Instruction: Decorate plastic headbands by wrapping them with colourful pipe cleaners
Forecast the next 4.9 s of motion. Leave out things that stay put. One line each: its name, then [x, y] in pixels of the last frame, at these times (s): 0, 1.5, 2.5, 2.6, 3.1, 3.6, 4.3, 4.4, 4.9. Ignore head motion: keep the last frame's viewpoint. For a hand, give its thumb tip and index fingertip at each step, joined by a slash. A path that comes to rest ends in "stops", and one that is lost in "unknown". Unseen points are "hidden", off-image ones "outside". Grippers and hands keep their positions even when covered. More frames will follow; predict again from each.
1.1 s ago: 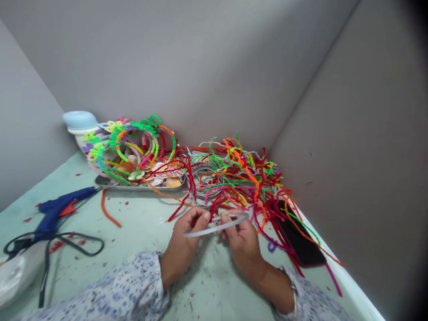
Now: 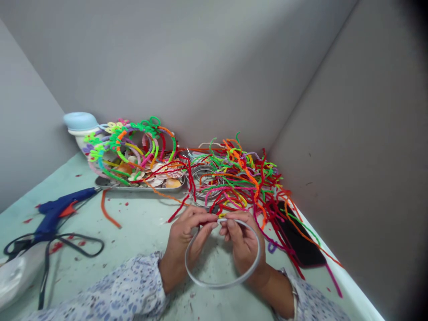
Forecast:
white plastic headband: [223, 254] [219, 254] [219, 239] [218, 235] [216, 226] [213, 215] [213, 210] [213, 211] [212, 204]
red pipe cleaner: hidden [223, 227] [218, 236] [219, 234] [220, 242] stops
left hand: [212, 224]/[219, 219] [212, 220]/[217, 219] [211, 214]/[213, 218] [211, 213]/[214, 216] [213, 212]/[214, 220] [213, 215]/[216, 222] [214, 214]/[217, 223] [214, 215]/[218, 222] [214, 217]/[214, 227]
right hand: [229, 223]/[227, 218] [228, 222]/[226, 218] [224, 215]/[221, 212] [224, 213]/[222, 211] [224, 213]/[221, 212] stops

